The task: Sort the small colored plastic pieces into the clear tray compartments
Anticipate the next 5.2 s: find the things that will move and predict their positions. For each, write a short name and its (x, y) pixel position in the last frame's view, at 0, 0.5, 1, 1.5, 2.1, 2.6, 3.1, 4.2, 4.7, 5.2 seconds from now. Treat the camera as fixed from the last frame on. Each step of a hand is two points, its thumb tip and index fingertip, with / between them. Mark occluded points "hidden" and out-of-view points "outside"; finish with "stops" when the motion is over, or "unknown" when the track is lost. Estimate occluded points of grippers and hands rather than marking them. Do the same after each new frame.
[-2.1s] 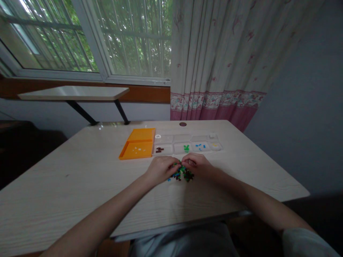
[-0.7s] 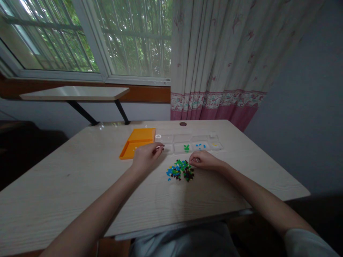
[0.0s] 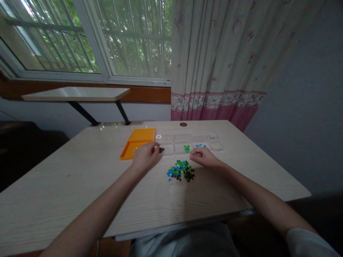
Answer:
small white plastic piece: hidden hidden (182, 162) (168, 149) (152, 140) (138, 146) hidden hidden hidden hidden
long brown plastic piece: hidden hidden hidden hidden hidden hidden hidden (169, 148) (162, 143) (161, 147)
left hand: (159, 148)/(159, 147) (181, 165)/(181, 163) (179, 163)/(181, 163) (166, 152)/(167, 152) (151, 144)/(151, 143) (135, 148)/(134, 148) (169, 159)/(170, 160) (167, 152)/(168, 152) (160, 148)/(162, 145) (161, 149)/(160, 149)
right hand: (190, 157)/(192, 159) (183, 161)/(184, 163) (182, 160)/(184, 163) (190, 163)/(187, 161) (190, 163)/(186, 161) (190, 164)/(188, 162) (190, 161)/(190, 163) (188, 164)/(189, 166) (190, 168)/(190, 167) (191, 167)/(190, 167)

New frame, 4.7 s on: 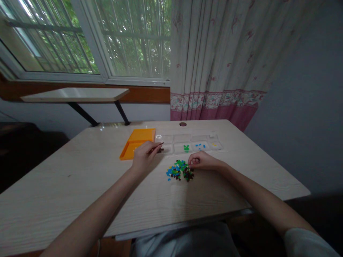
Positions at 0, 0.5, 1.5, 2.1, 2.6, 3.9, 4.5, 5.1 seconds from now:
small green plastic piece: hidden hidden (182, 163) (180, 161) (191, 150) (189, 146) hidden hidden
left hand: (160, 148)/(161, 145) (161, 149)/(160, 149) (179, 166)/(181, 163) (177, 164)/(178, 162) (168, 162)/(168, 164) (168, 170)/(168, 169) (165, 171)/(166, 172) (173, 167)/(176, 165)
right hand: (189, 168)/(189, 167) (191, 167)/(190, 167) (183, 164)/(184, 166) (182, 166)/(182, 161) (191, 153)/(190, 150) (192, 149)/(190, 147) (187, 159)/(186, 159) (180, 168)/(179, 164)

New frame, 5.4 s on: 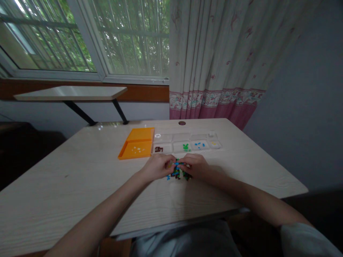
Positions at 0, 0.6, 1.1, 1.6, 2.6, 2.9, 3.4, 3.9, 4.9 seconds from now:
long blue plastic piece: (176, 164) (192, 146) (193, 145) (202, 142) hidden hidden hidden hidden hidden
small yellow plastic piece: hidden hidden hidden hidden (179, 159) (179, 159) (179, 160) (190, 150) (201, 142)
left hand: (173, 166)/(176, 163) (164, 170)/(163, 169) (162, 170)/(164, 170) (162, 169)/(165, 170) (178, 160)/(177, 160) (178, 160)/(178, 161) (177, 161)/(178, 162) (166, 177)/(166, 175) (162, 168)/(163, 171)
right hand: (179, 166)/(179, 163) (194, 148)/(192, 146) (196, 147)/(194, 144) (205, 142)/(202, 141) (180, 161)/(180, 161) (180, 162)/(181, 161) (181, 162)/(181, 163) (191, 151)/(191, 152) (203, 145)/(202, 145)

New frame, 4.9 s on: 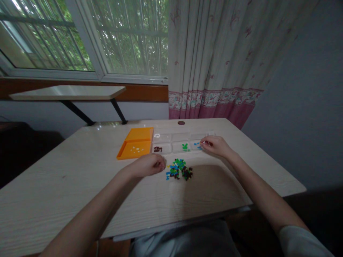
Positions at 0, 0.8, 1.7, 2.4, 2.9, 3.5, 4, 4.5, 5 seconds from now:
small blue plastic piece: hidden hidden (177, 164) (191, 146) (195, 142) (200, 143) hidden hidden hidden
small blue plastic piece: hidden hidden hidden hidden hidden hidden (177, 164) (181, 161) (189, 150)
left hand: (161, 168)/(162, 171) (167, 162)/(167, 163) (175, 164)/(176, 164) (165, 171)/(164, 172) (164, 169)/(164, 172) (165, 166)/(166, 169) (174, 164)/(175, 164) (173, 163)/(174, 164) (167, 166)/(165, 167)
right hand: (202, 145)/(201, 144) (207, 141)/(206, 142) (180, 165)/(179, 163) (193, 149)/(191, 148) (198, 144)/(195, 143) (201, 142)/(199, 142) (180, 167)/(179, 164) (183, 163)/(181, 163) (192, 152)/(189, 151)

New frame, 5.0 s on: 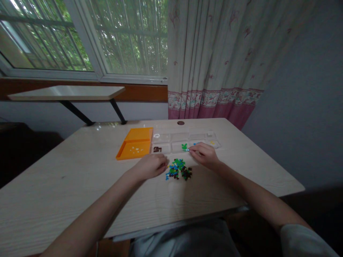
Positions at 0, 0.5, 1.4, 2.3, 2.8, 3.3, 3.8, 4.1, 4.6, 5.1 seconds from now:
small blue plastic piece: (188, 150) (188, 150) (201, 141) hidden hidden hidden hidden hidden hidden hidden
small yellow plastic piece: hidden hidden hidden (179, 160) (179, 160) (187, 151) (188, 150) (200, 140) (215, 141) hidden
left hand: (166, 166)/(165, 167) (169, 167)/(168, 168) (167, 167)/(168, 169) (176, 162)/(177, 163) (176, 162)/(177, 162) (168, 166)/(169, 168) (167, 170)/(170, 171) (167, 169)/(168, 170) (168, 168)/(168, 170) (173, 161)/(172, 164)
right hand: (191, 152)/(189, 151) (191, 152)/(188, 152) (203, 141)/(202, 140) (181, 163)/(179, 162) (180, 163)/(179, 161) (189, 153)/(188, 153) (190, 152)/(189, 152) (203, 143)/(201, 142) (218, 141)/(217, 142) (209, 140)/(208, 140)

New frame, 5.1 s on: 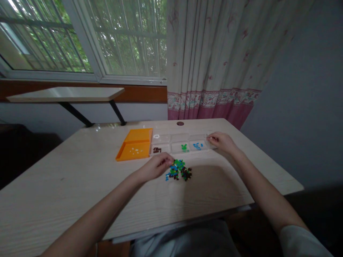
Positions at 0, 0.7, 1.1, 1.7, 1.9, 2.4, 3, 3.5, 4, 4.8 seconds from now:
small yellow plastic piece: hidden (177, 162) (182, 157) (187, 151) (187, 151) (187, 151) (204, 142) (212, 142) hidden hidden
left hand: (173, 162)/(172, 165) (176, 162)/(176, 165) (171, 158)/(170, 160) (169, 168)/(172, 169) (168, 168)/(171, 169) (167, 169)/(169, 169) (167, 170)/(169, 170) (166, 170)/(168, 171) (173, 166)/(173, 167) (172, 160)/(174, 160)
right hand: (208, 140)/(207, 140) (179, 165)/(178, 163) (184, 160)/(183, 160) (189, 153)/(188, 152) (190, 153)/(188, 152) (190, 153)/(188, 153) (206, 144)/(205, 144) (215, 141)/(214, 142) (186, 161)/(184, 161) (183, 161)/(183, 159)

